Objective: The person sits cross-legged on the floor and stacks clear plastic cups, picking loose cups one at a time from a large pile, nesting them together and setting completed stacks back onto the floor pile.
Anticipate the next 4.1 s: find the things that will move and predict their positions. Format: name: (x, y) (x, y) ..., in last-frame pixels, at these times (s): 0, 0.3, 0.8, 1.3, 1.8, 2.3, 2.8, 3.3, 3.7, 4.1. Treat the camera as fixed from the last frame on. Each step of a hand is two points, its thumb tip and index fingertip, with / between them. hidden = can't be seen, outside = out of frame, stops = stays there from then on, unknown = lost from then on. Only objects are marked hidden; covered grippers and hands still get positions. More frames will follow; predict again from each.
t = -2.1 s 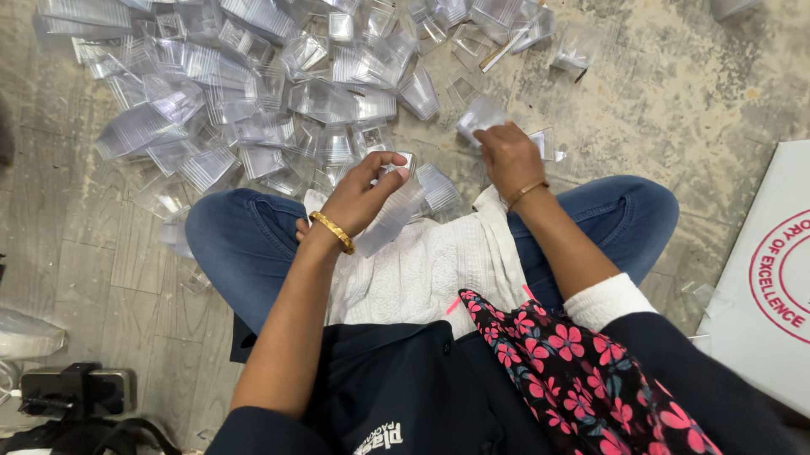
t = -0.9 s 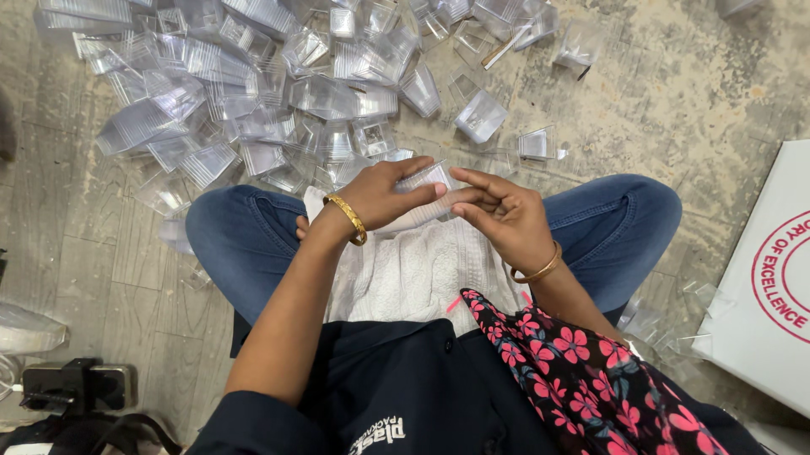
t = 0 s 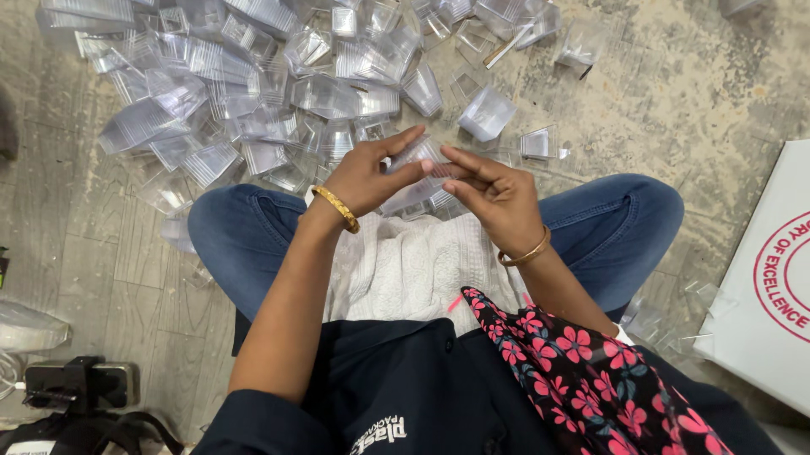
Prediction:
tall stack of clear plastic cups: (413, 177) (418, 175) (405, 170) (457, 143) (478, 85) (571, 72) (693, 82) (738, 38) stops
tall stack of clear plastic cups: hidden hidden hidden (402, 158) (359, 142) (365, 142) (359, 153) (362, 148) (377, 146) (379, 141)
clear plastic cup: (580, 48) (580, 48) (580, 48) (580, 48) (580, 48) (580, 48) (580, 48) (475, 57) hidden hidden
left hand: (427, 171)/(422, 128) (429, 175)/(425, 130) (418, 162)/(416, 129) (425, 169)/(423, 121) (345, 126)/(348, 108) (350, 133)/(354, 113) (346, 142)/(350, 125) (369, 148)/(351, 117) (386, 141)/(380, 117) (397, 146)/(381, 111)
right hand: (448, 186)/(445, 146) (459, 185)/(457, 152) (486, 146)/(487, 114) (485, 160)/(489, 129) (477, 111)/(477, 92) (585, 113)/(551, 72) (620, 92)/(618, 95) (469, 82)/(482, 28) (470, 124)/(476, 91) (442, 119)/(446, 100)

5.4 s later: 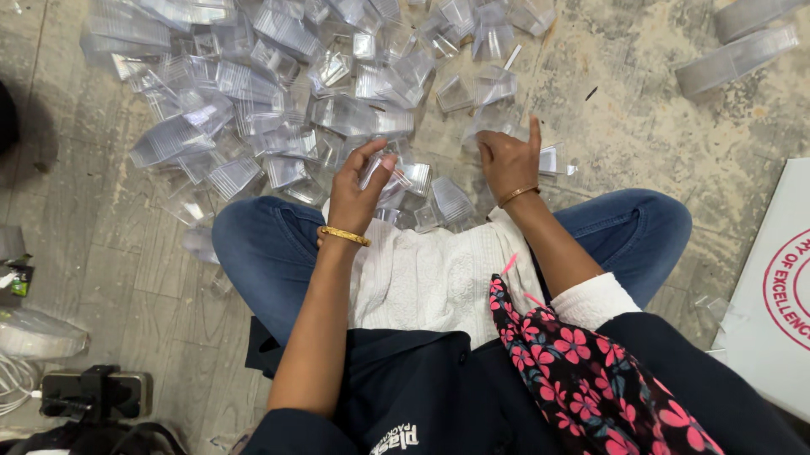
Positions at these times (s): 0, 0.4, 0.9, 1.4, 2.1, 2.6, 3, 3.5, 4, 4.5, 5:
tall stack of clear plastic cups: (383, 172) (402, 185) (430, 177) (391, 185) (434, 209) (389, 193) (393, 181) (398, 182) (409, 198) (415, 200) (420, 198)
short stack of clear plastic cups: hidden hidden hidden hidden hidden hidden (482, 155) (482, 155) (482, 155) (460, 164) hidden
left hand: (392, 162)/(386, 142) (408, 168)/(403, 147) (448, 187)/(428, 146) (393, 166)/(386, 151) (430, 173)/(434, 169) (387, 162)/(378, 150) (379, 149)/(378, 136) (372, 141)/(415, 142) (399, 163)/(422, 149) (414, 188)/(411, 166) (409, 181)/(419, 152)
right hand: (483, 145)/(479, 141) (489, 153)/(486, 144) (456, 187)/(452, 179) (482, 122)/(486, 119) (452, 180)/(446, 174) (446, 123)/(435, 86) (410, 153)/(407, 148) (481, 92)/(483, 85) (444, 170)/(432, 171) (451, 181)/(460, 132) (511, 148)/(507, 140)

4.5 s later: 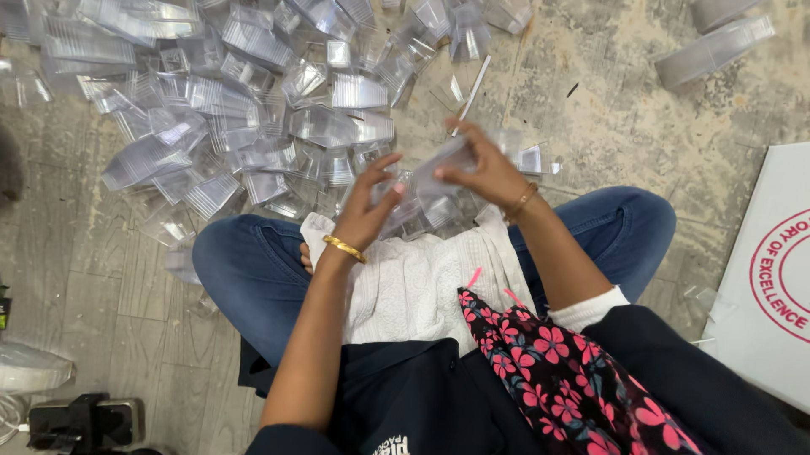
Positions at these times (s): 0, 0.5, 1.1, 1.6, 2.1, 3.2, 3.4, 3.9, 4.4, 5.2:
tall stack of clear plastic cups: (402, 202) (409, 201) (407, 213) (399, 205) (395, 193) (400, 204) (402, 205) (414, 202) (626, 99) (719, 75)
short stack of clear plastic cups: (470, 33) (470, 33) (470, 33) (470, 33) (469, 70) (456, 123) (456, 123) (436, 133) hidden hidden
left hand: (401, 191)/(397, 168) (396, 184)/(404, 154) (404, 172)/(415, 168) (383, 165)/(398, 161) (375, 169)/(391, 158) (388, 167)/(397, 148) (393, 166)/(400, 145) (384, 155)/(414, 146) (381, 148)/(400, 139) (366, 177)/(378, 167)
right hand: (438, 182)/(445, 131) (497, 144)/(493, 136) (495, 158)/(498, 155) (463, 56)/(465, 51) (458, 89)/(480, 41) (468, 99)/(468, 96) (478, 98)/(477, 95) (464, 159)/(442, 125) (604, 103)/(619, 99) (661, 96)/(680, 89)

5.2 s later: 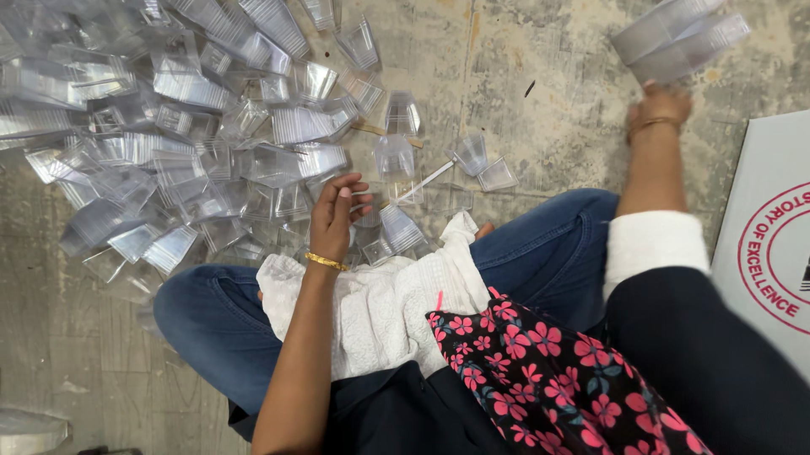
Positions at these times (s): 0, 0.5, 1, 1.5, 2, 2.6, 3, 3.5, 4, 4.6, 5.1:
tall stack of clear plastic cups: (666, 25) (666, 25) (666, 25) (666, 25) (666, 25) outside outside outside outside outside hidden
tall stack of clear plastic cups: hidden hidden (417, 181) (348, 180) (345, 184) (349, 200) (346, 192) (349, 156) (343, 156) (398, 182) (391, 182)
short stack of clear plastic cups: (470, 154) (470, 154) (470, 154) (470, 154) (470, 154) (470, 154) (470, 154) (470, 154) (464, 148) (430, 205) (450, 190)
clear plastic cup: (394, 155) (401, 148) (431, 186) (785, 10) (739, 70) hidden hidden hidden hidden hidden hidden
left hand: (345, 191)/(356, 178) (363, 170)/(365, 152) (425, 189)/(418, 156) (354, 179)/(347, 154) (349, 178)/(342, 153) (353, 203)/(345, 178) (361, 197)/(339, 164) (355, 163)/(338, 136) (351, 150)/(338, 132) (395, 164)/(405, 142) (393, 164)/(399, 145)
right hand: (642, 67)/(662, 55) (428, 140)/(423, 123) (447, 160)/(442, 152) (738, 25)/outside (704, 57)/(733, 26) (654, 32)/(656, 10) (521, 79)/(525, 72) (706, 109)/(699, 98) (492, 157)/(484, 127) (480, 137)/(480, 126) (494, 137)/(519, 98)

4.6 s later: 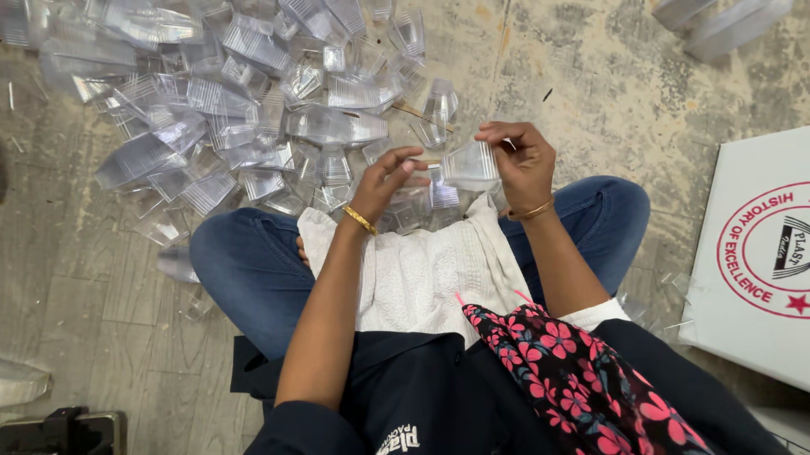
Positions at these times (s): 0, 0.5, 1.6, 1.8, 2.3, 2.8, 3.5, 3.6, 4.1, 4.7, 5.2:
tall stack of clear plastic cups: (408, 183) (401, 183) (402, 197) (396, 203) (398, 198) (374, 196) (389, 205) (390, 210) (391, 193) (396, 200) (396, 200)
clear plastic cup: (442, 100) (442, 100) (442, 100) (442, 107) (412, 163) hidden hidden hidden hidden hidden hidden
left hand: (409, 164)/(417, 148) (406, 165)/(411, 151) (399, 181)/(400, 166) (388, 181)/(390, 173) (395, 186)/(388, 157) (367, 173)/(362, 169) (392, 181)/(390, 170) (395, 189)/(394, 171) (385, 168)/(384, 151) (397, 178)/(403, 159) (393, 173)/(396, 156)
right hand: (491, 145)/(494, 133) (501, 149)/(526, 115) (438, 137)/(432, 129) (445, 114)/(439, 99) (416, 167)/(412, 161) (439, 101)/(440, 102) (509, 175)/(518, 174) (511, 159)/(516, 159) (462, 121)/(477, 114) (477, 158)/(501, 135) (433, 167)/(426, 156)

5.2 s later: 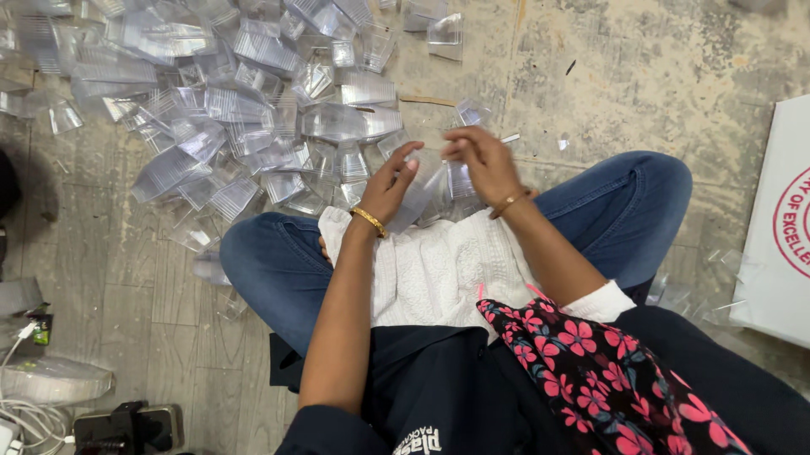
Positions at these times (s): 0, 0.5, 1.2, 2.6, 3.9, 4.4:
tall stack of clear plastic cups: (418, 190) (403, 178) (432, 195) (389, 158) (379, 164) (424, 186)
short stack of clear plastic cups: (461, 181) (466, 158) hidden hidden hidden hidden
left hand: (413, 163)/(416, 145) (394, 148)/(398, 133) (424, 170)/(433, 145) (390, 166)/(360, 116) (381, 159)/(335, 120) (432, 212)/(398, 125)
right hand: (454, 153)/(446, 142) (471, 140)/(470, 134) (452, 147)/(443, 148) (417, 225)/(429, 138) (427, 218)/(421, 174) (446, 136)/(455, 104)

